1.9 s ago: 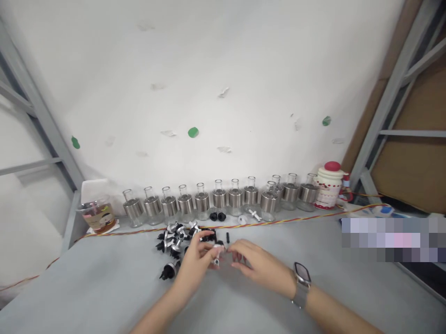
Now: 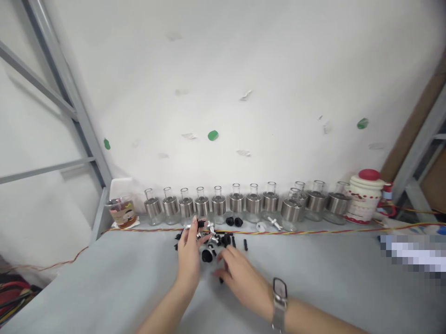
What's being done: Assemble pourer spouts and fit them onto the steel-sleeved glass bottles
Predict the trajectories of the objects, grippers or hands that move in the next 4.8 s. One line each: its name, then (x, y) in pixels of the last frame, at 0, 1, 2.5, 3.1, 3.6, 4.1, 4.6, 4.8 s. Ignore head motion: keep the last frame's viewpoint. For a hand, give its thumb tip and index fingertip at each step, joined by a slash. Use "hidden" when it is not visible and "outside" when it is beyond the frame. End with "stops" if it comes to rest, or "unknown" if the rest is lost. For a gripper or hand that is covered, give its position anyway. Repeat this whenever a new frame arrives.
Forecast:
silver pourer spout with black stopper: (200, 227) (246, 263) (245, 270) (229, 245) (233, 262) (237, 258) (248, 278) (248, 280)
short black tube: (245, 245) (245, 245) (245, 245) (249, 246) (249, 256) (248, 260) (251, 270) (252, 271)
left hand: (195, 222)/(203, 221) (249, 271)/(248, 248) (244, 273)/(253, 248) (234, 240)/(236, 244) (236, 245)/(238, 255) (245, 254)/(240, 267) (256, 275)/(255, 284) (257, 278)/(256, 287)
right hand: (218, 267)/(217, 261) (257, 250)/(257, 252) (253, 266)/(247, 255) (252, 252)/(249, 256) (258, 253)/(256, 250) (251, 257)/(253, 265) (257, 260)/(264, 270) (259, 261)/(265, 271)

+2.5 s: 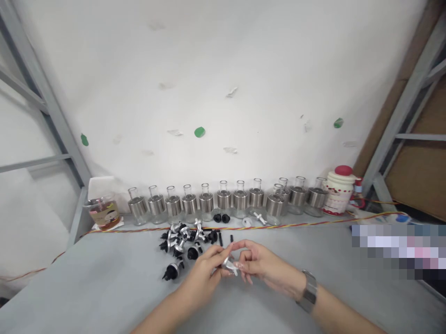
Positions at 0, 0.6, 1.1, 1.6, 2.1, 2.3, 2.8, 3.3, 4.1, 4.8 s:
silver pourer spout with black stopper: (229, 265) (214, 242) (218, 258) (221, 255) (231, 273) (231, 274) (232, 270) (230, 277) (212, 240) hidden
short black tube: (231, 238) (234, 242) (233, 252) (232, 256) (233, 265) (234, 266) (233, 265) hidden hidden hidden
silver pourer spout: (259, 218) (259, 218) (259, 218) (259, 218) (259, 218) (259, 218) (259, 218) (259, 218) (259, 218) (248, 218)
left hand: (228, 269)/(237, 244) (219, 237)/(221, 240) (221, 241)/(223, 251) (229, 250)/(225, 262) (238, 270)/(238, 279) (239, 272)/(239, 281) (237, 270)/(238, 280) (231, 251)/(238, 272) (218, 243)/(221, 254) (212, 251)/(200, 229)
right hand: (237, 261)/(232, 250) (238, 248)/(235, 252) (241, 248)/(240, 245) (234, 252)/(237, 260) (240, 255)/(246, 264) (241, 256)/(247, 265) (239, 256)/(241, 259) (239, 251)/(234, 253) (242, 244)/(233, 257) (253, 222)/(250, 218)

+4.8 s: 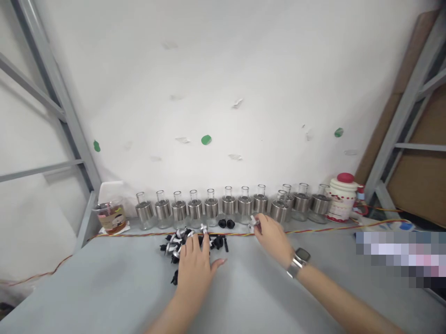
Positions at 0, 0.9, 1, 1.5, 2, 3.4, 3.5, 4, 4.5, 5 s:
silver pourer spout: (254, 223) (243, 256) (243, 254) (243, 256) (243, 258) (239, 273) (238, 273) (239, 277) (241, 285) (234, 275)
black rubber stopper: (218, 242) (218, 234) (217, 236) (230, 251) (232, 255) (232, 273) (231, 273) (233, 276) hidden hidden
left hand: (219, 255)/(207, 234) (220, 239)/(221, 230) (217, 236)/(220, 231) (236, 259)/(235, 243) (237, 264)/(233, 243) (235, 269)/(235, 270) (236, 273)/(237, 270) (235, 267)/(241, 277) (236, 269)/(238, 286) (230, 251)/(236, 282)
right hand: (258, 227)/(255, 224) (241, 259)/(241, 265) (242, 258)/(241, 263) (250, 262)/(243, 263) (251, 264)/(242, 267) (257, 286)/(239, 285) (259, 288)/(238, 283) (256, 293)/(237, 287) (243, 283)/(253, 298) (244, 281)/(240, 285)

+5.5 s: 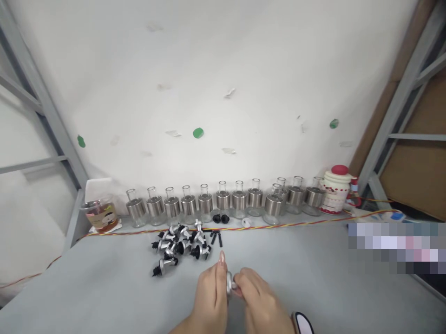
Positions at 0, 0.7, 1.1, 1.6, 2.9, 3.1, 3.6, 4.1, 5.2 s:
silver pourer spout: (230, 284) (233, 260) (245, 282) (242, 276) (237, 265) (238, 267) (239, 269) (200, 232) (223, 256)
black rubber stopper: hidden (225, 263) (238, 282) (235, 279) (229, 270) (231, 271) (233, 275) hidden (218, 263)
short black tube: (220, 239) (220, 239) (220, 239) (220, 239) (220, 239) (220, 239) (220, 239) hidden (257, 257)
left hand: (224, 263)/(232, 291) (233, 271)/(234, 256) (243, 300)/(249, 275) (240, 293)/(248, 265) (242, 276)/(244, 267) (244, 279)/(245, 270) (244, 279)/(251, 273) (208, 235)/(207, 229) (235, 262)/(233, 261)
right hand: (245, 289)/(235, 301) (247, 234)/(240, 242) (221, 233)/(214, 232) (221, 234)/(218, 236) (244, 251)/(244, 242) (244, 251)/(244, 242) (241, 254)/(238, 247) (214, 244)/(216, 230) (245, 246)/(248, 250)

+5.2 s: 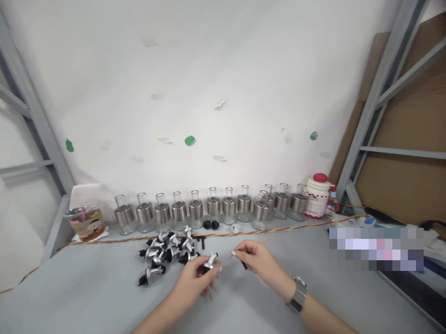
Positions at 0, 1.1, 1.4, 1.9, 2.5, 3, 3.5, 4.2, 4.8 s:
silver pourer spout: (210, 262) (222, 288) hidden hidden hidden (225, 274) (227, 277) (222, 283) (198, 271)
black rubber stopper: (206, 269) hidden hidden hidden hidden hidden hidden (216, 293) hidden
short black tube: (242, 262) (225, 279) (224, 278) (224, 276) (223, 273) hidden hidden hidden hidden
left hand: (222, 268)/(221, 266) (233, 294)/(237, 288) (227, 284)/(234, 289) (225, 282)/(232, 287) (222, 279)/(230, 281) (223, 273)/(233, 283) (227, 273)/(230, 283) (226, 268)/(230, 280) (207, 245)/(198, 266)
right hand: (232, 251)/(235, 256) (231, 273)/(225, 256) (232, 270)/(226, 255) (233, 271)/(225, 255) (230, 266)/(225, 256) (229, 265)/(223, 259) (229, 264)/(224, 256) (229, 262)/(221, 258) (230, 266)/(222, 257)

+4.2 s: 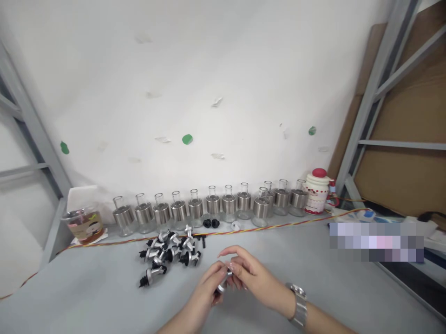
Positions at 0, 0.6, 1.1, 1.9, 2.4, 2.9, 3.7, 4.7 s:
silver pourer spout: (224, 282) (199, 271) (172, 246) hidden hidden hidden hidden hidden
silver pourer spout with black cap: hidden hidden hidden (238, 245) (270, 255) (275, 260) (272, 230) (277, 239)
left hand: (227, 267)/(231, 279) (208, 244)/(199, 265) (171, 231)/(175, 242) (204, 256)/(207, 251) (278, 276)/(279, 267) (276, 272)/(266, 248) (278, 238)/(277, 231) (298, 240)/(316, 249)
right hand: (230, 261)/(221, 257) (231, 265)/(223, 256) (211, 245)/(205, 237) (241, 266)/(229, 262) (284, 281)/(263, 258) (275, 267)/(273, 250) (309, 245)/(312, 217) unknown

